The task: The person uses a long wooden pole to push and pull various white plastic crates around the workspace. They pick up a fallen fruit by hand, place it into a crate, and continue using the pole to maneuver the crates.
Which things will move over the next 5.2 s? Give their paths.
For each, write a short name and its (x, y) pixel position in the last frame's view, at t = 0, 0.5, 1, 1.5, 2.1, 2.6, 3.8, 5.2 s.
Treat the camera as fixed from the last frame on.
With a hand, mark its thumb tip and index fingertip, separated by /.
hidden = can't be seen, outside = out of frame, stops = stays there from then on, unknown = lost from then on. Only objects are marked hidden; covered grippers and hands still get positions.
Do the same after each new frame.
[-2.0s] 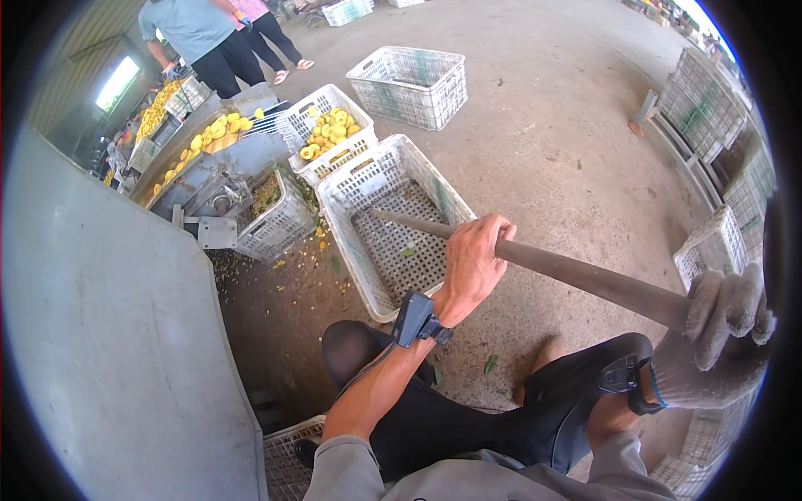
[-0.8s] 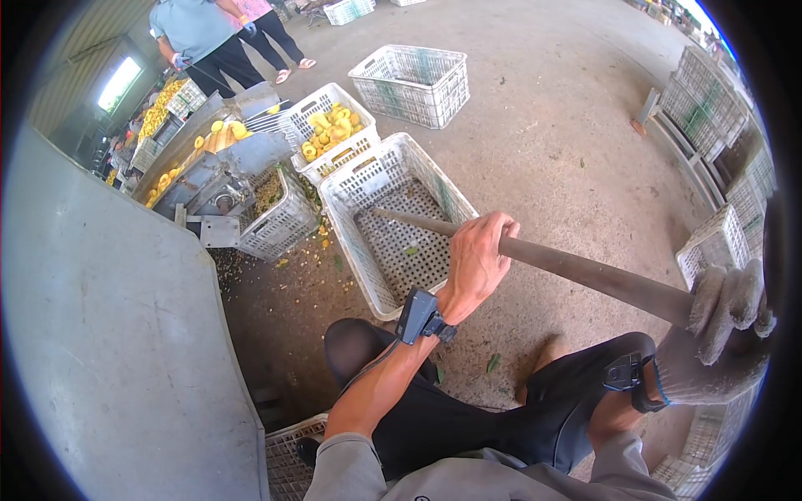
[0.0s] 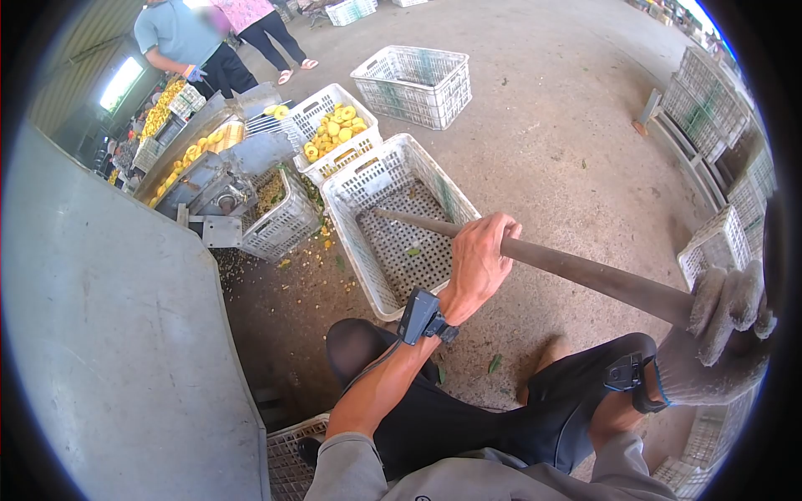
long wooden pole: (530, 253) (528, 254) (530, 253) (529, 254) (529, 254) (528, 254) (527, 255) (499, 240)
left hand: (519, 230)/(511, 229) (517, 231)/(510, 229) (517, 231)/(510, 229) (518, 231)/(511, 229) (517, 232)/(510, 229) (518, 231)/(510, 229) (520, 235)/(511, 233) (501, 227)/(498, 206)
right hand: (747, 338)/(751, 296) (755, 343)/(751, 314) (750, 338)/(745, 313) unknown

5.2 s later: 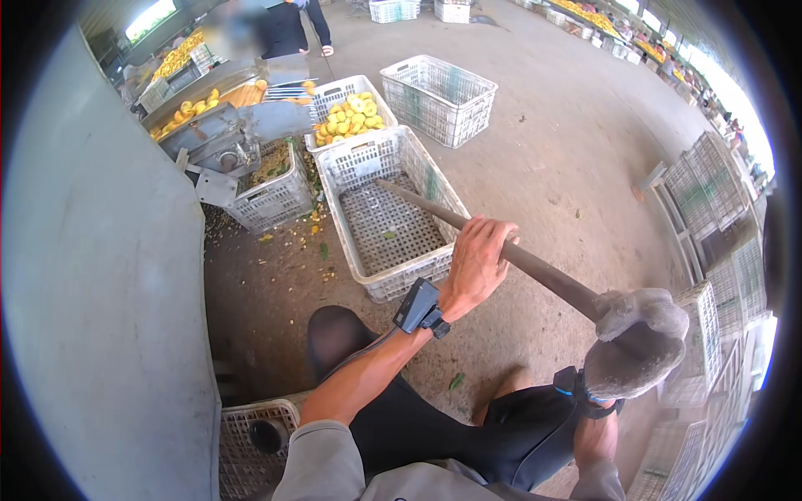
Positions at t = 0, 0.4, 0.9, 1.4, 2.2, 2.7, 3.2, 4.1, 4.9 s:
long wooden pole: (518, 257) (511, 251) (512, 256) (512, 257) (513, 256) (514, 255) (512, 257) (514, 255) (534, 262)
right hand: (655, 352)/(650, 315) (627, 354)/(663, 299) (648, 364)/(651, 301) (655, 352)/(650, 302) (660, 361)/(652, 305) (654, 354)/(654, 305) (649, 364)/(652, 310) (651, 356)/(652, 303) (622, 410)/(625, 313)

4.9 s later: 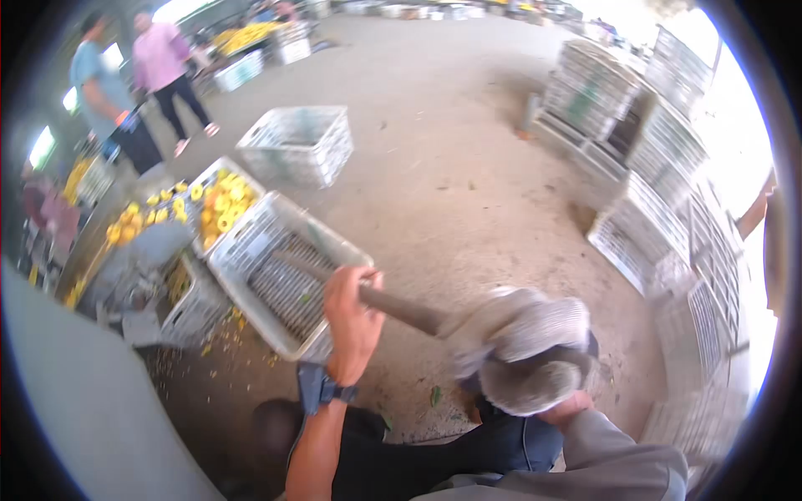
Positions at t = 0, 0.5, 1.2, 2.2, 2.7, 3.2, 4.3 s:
right hand: (523, 432)/(472, 336) (500, 382)/(486, 348) (510, 382)/(492, 344) (573, 398)/(513, 350) (581, 380)/(517, 342) (580, 379)/(516, 342) (584, 387)/(518, 341)

